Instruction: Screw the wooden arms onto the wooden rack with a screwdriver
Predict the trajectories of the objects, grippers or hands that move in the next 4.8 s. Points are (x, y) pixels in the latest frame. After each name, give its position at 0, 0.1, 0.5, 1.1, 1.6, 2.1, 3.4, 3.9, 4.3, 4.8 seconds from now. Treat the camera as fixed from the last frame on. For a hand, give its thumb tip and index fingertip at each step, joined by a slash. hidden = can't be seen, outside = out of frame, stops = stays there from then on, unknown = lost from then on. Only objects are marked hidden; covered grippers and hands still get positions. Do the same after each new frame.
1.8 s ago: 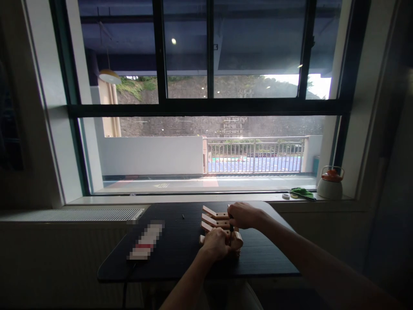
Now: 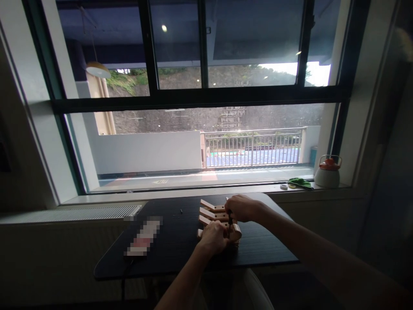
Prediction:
black-handled screwdriver: (230, 220) (231, 220) (237, 213) (250, 216) (249, 219) (248, 220) (239, 219) (235, 220) (232, 225) (231, 228)
right hand: (235, 218)/(230, 217) (234, 218)/(230, 218) (241, 208)/(242, 212) (259, 219)/(255, 221) (258, 221)/(254, 222) (257, 221)/(253, 222) (244, 214)/(241, 214) (238, 217)/(235, 218) (236, 225)/(233, 229) (236, 224)/(231, 227)

